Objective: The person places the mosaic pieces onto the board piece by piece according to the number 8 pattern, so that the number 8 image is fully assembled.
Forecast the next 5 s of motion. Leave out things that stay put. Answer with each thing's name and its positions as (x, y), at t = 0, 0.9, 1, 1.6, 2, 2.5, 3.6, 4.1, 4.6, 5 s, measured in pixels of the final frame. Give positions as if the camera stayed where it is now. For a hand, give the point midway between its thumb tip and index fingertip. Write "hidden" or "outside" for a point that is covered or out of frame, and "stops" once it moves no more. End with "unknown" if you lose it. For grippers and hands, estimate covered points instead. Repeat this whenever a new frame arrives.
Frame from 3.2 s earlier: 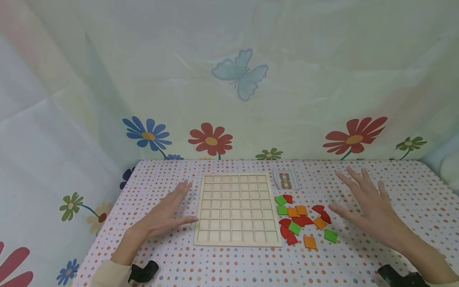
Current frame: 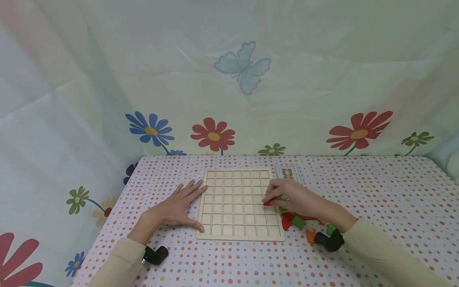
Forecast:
red quarter-circle tile: (267, 203) (229, 179) stops
right hand: (277, 206) (237, 179) (237, 180) (237, 181) (236, 181) (236, 182) (315, 231) (318, 239) stops

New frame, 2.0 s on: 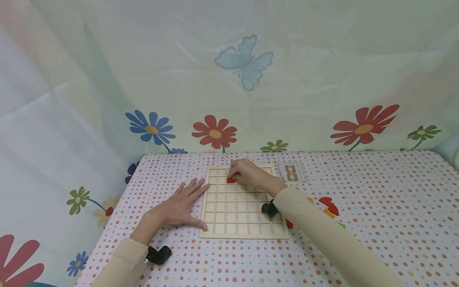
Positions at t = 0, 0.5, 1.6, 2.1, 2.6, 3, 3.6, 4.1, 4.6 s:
orange square tile: (317, 235) (317, 235) (317, 235) (317, 235) (315, 233) (316, 234) (304, 219) (262, 185) (239, 178)
right hand: (239, 179) (239, 180) (320, 229) (323, 237) (322, 237) (323, 238) (308, 220) (270, 184) (246, 176)

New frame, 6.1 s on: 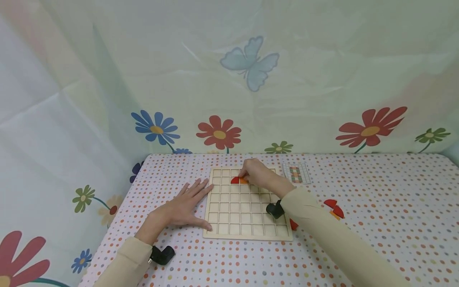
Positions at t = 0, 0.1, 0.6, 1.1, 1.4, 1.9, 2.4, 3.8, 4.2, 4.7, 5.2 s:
red quarter-circle tile: (296, 216) (296, 216) (296, 216) (296, 216) (296, 216) (295, 216) (295, 215) (292, 212) (275, 191) (259, 180) (253, 179)
right hand: (251, 178) (252, 178) (254, 181) (280, 211) (304, 221) (301, 221) (303, 220) (299, 213) (283, 192) (268, 179) (262, 178)

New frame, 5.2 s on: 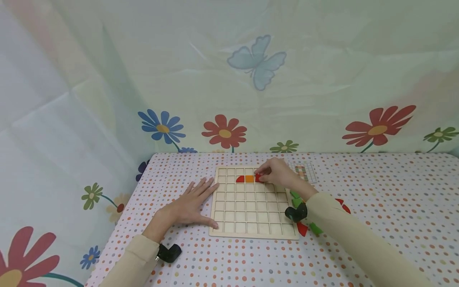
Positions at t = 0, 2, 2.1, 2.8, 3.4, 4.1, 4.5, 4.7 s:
green square tile: (316, 230) (316, 230) (316, 230) (316, 230) (321, 230) (279, 206) (248, 185) (242, 184)
right hand: (267, 177) (284, 200) (288, 207) (325, 233) (327, 234) (285, 206) (256, 186) (250, 183)

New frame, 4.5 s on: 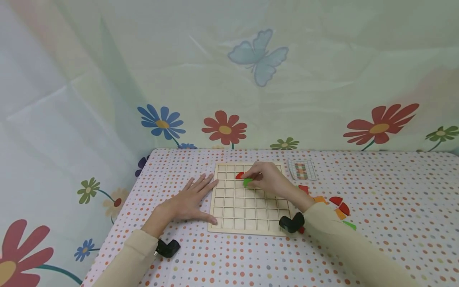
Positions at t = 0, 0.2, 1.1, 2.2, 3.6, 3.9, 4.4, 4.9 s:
green square tile: (247, 183) (241, 181) stops
right hand: (255, 183) (249, 181) (246, 183) (246, 184) (303, 194) stops

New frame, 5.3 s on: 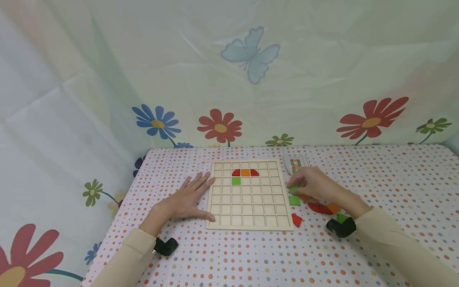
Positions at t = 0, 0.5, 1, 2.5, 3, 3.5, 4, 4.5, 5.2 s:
green square tile: (293, 189) (293, 188) (293, 186) (254, 180) stops
right hand: (299, 192) (299, 192) (299, 187) (262, 181) (262, 182) (276, 186) (311, 201) stops

